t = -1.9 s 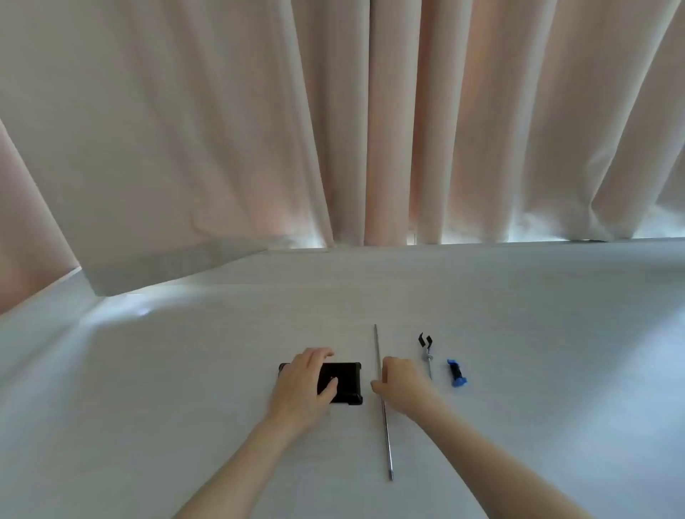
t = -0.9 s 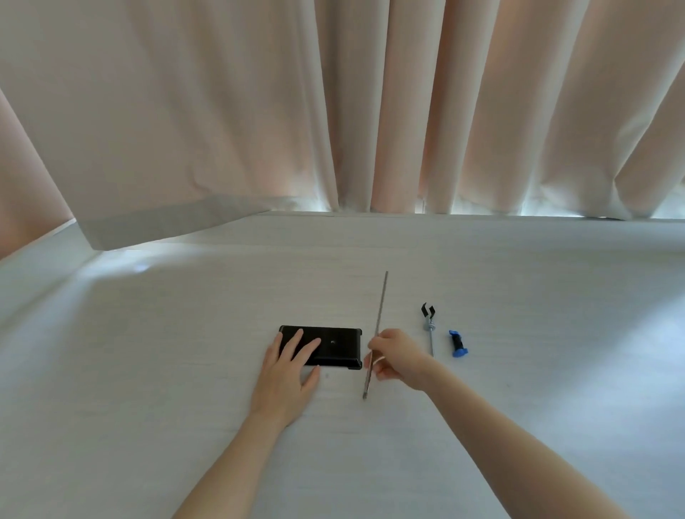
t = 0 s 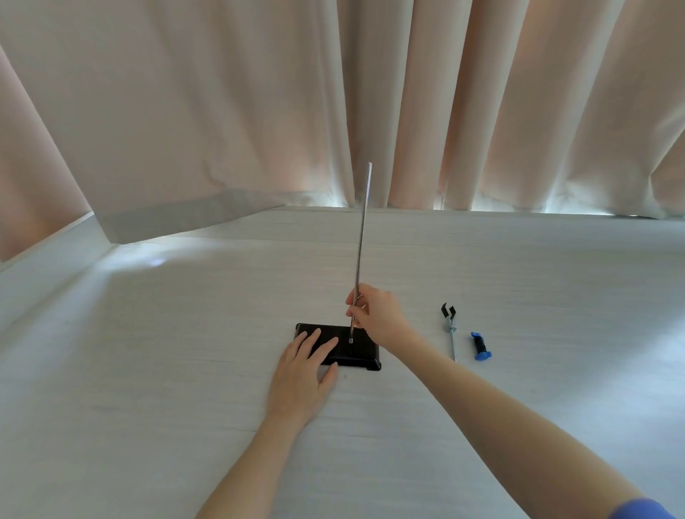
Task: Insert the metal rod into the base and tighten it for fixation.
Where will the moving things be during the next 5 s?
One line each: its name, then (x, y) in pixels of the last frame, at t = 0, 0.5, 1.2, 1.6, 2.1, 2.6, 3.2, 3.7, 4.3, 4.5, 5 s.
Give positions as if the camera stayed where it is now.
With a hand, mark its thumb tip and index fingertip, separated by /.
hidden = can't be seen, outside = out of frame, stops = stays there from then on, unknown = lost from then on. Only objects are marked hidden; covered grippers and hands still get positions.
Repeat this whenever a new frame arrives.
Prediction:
long metal rod: (360, 257) (346, 262) (354, 260) stops
right hand: (354, 305)/(348, 302) (342, 311)/(353, 314) (348, 321)/(352, 322) (348, 319)/(342, 316) (342, 318)/(348, 315) (343, 321)/(355, 319) (346, 321)/(350, 321) stops

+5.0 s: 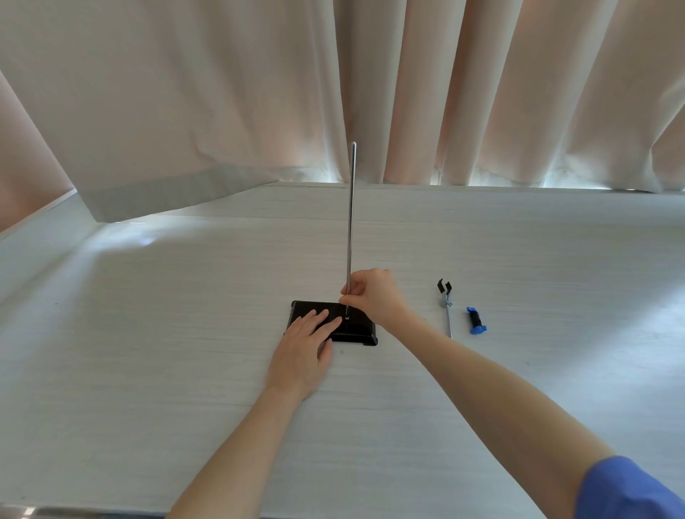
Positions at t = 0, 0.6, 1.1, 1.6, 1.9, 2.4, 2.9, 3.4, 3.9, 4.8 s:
black rectangular stand base: (333, 322) (333, 322) (333, 322) (333, 322) (333, 322) (333, 322) (333, 322) (333, 322) (333, 322) (344, 312)
long metal rod: (350, 234) (350, 235) (347, 235) (347, 235) (346, 235) (348, 237) (351, 236) (350, 237) (349, 237) (366, 242)
right hand: (341, 298)/(345, 295) (340, 297)/(346, 297) (344, 303)/(345, 299) (349, 301)/(340, 298) (341, 301)/(348, 299) (341, 301)/(346, 300) (348, 303)/(341, 303) (347, 306)/(344, 298) (345, 303)/(345, 301) (359, 301)/(357, 299)

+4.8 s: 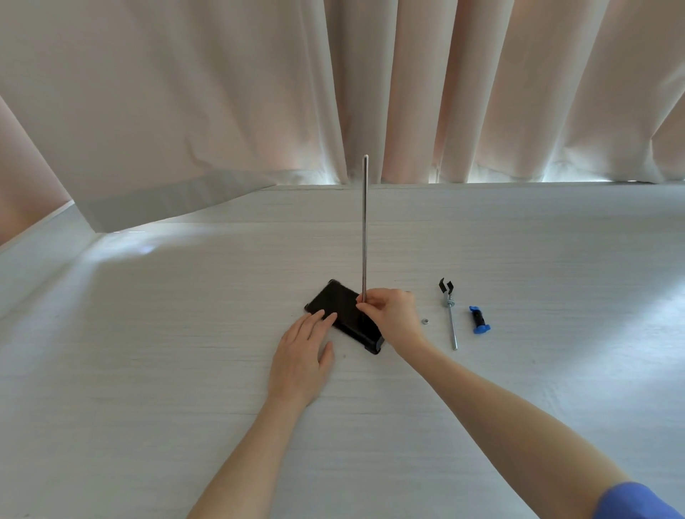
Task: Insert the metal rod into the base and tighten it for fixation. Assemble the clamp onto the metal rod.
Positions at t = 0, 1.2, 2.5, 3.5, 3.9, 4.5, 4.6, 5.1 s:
black rectangular stand base: (346, 316) (365, 286) (380, 310) stops
long metal rod: (365, 244) (261, 317) (290, 331) stops
small metal nut: (424, 321) (424, 321) hidden (391, 320) hidden hidden hidden hidden
left hand: (328, 339)/(331, 310) (319, 346)/(327, 311) (350, 336)/(359, 316) (362, 327)/(364, 318) stops
right hand: (360, 304)/(358, 301) (357, 303)/(349, 311) (435, 313)/(419, 303) (390, 324)/(389, 315) (381, 323)/(384, 312) (378, 326)/(380, 314) (378, 325)/(380, 314) (379, 308)/(387, 323)

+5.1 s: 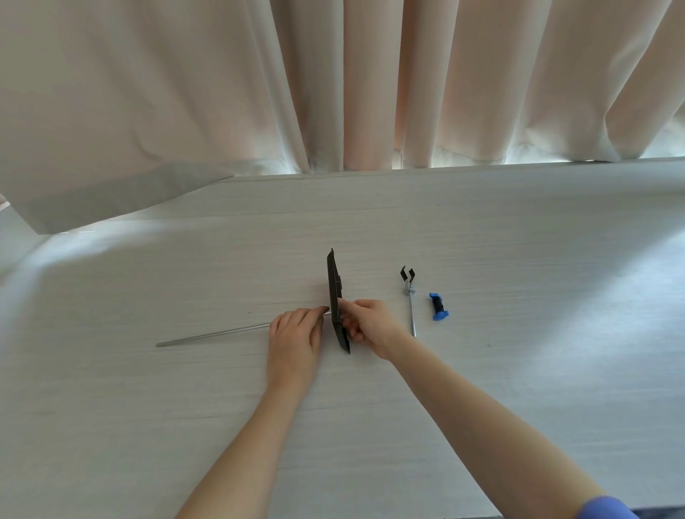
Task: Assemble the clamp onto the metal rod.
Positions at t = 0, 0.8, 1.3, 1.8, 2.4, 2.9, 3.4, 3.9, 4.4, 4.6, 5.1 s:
right hand: (336, 300)/(344, 315) (337, 300)/(341, 326) (338, 301)/(339, 325) (340, 303)/(342, 324) (345, 305)/(344, 326) (341, 306)/(341, 326) (342, 307)/(343, 325) (340, 305)/(343, 323) (342, 314)/(339, 319) (341, 310)/(340, 321) (340, 307)/(342, 322)

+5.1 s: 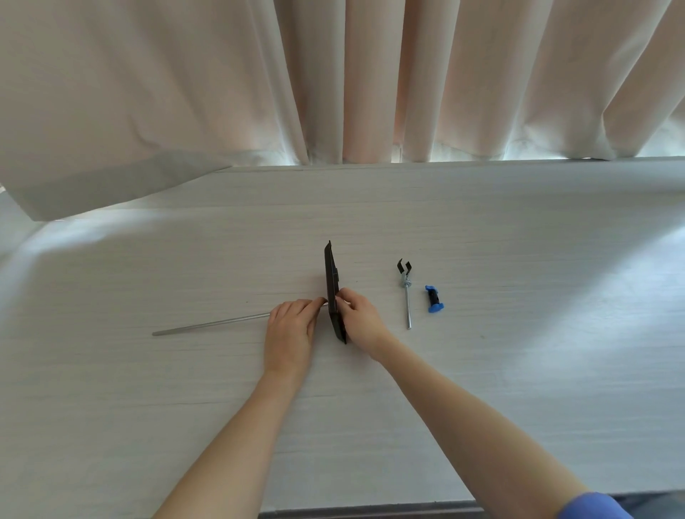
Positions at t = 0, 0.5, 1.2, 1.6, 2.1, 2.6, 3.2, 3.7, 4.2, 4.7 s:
black rectangular stand base: (333, 292) (333, 293) (350, 291) (355, 289) (352, 292) stops
long metal rod: (242, 317) (242, 318) (244, 283) (306, 216) (339, 221) stops
black clamp holder with blue knobs: (433, 299) (433, 299) (433, 299) (433, 299) (433, 299) (433, 299) (433, 300) (392, 309) (395, 315) (393, 315)
left hand: (313, 313)/(320, 300) (303, 307)/(320, 322) (336, 297)/(332, 294) (345, 286)/(348, 283) (348, 287)/(349, 288) (343, 291)/(335, 282) (395, 306)/(397, 301) (381, 307)/(384, 310) (382, 311)/(380, 331) (379, 309)/(379, 330)
right hand: (337, 298)/(339, 312) (335, 299)/(337, 308) (355, 308)/(343, 303) (367, 302)/(368, 283) (367, 307)/(363, 283) (401, 301)/(387, 282) (437, 308)/(435, 307) (401, 310)/(391, 307) (403, 314)/(392, 312) (399, 312)/(397, 322)

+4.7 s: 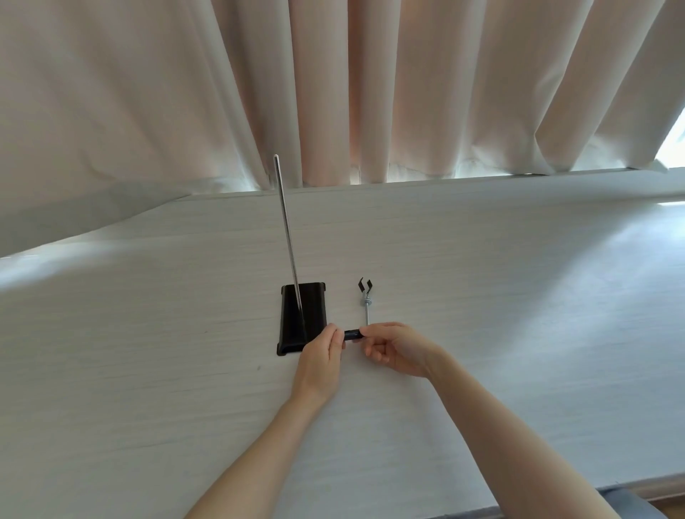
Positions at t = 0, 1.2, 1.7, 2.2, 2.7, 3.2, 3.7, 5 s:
right hand: (357, 332)/(355, 342) (365, 340)/(361, 322) (361, 335)/(359, 329) (365, 324)/(364, 324) (369, 333)/(358, 325) (366, 344)/(362, 334) stops

